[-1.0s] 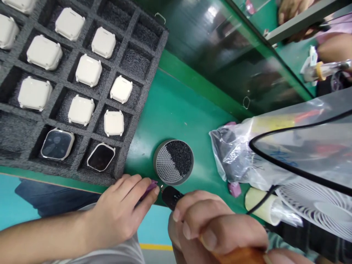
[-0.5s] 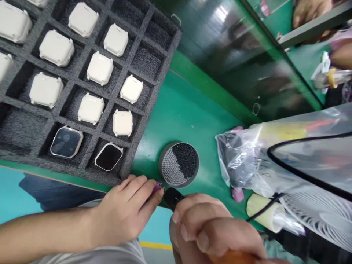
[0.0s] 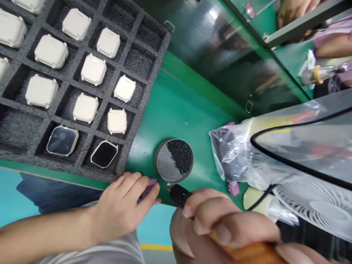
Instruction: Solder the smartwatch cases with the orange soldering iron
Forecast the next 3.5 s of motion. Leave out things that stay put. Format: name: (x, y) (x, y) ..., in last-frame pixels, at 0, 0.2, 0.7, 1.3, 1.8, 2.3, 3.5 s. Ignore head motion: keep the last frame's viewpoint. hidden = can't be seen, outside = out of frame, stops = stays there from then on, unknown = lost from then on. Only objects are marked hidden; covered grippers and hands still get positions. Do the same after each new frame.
orange soldering iron: (237, 233) (255, 236) (247, 233) (228, 243) (217, 236) (210, 233) (232, 239)

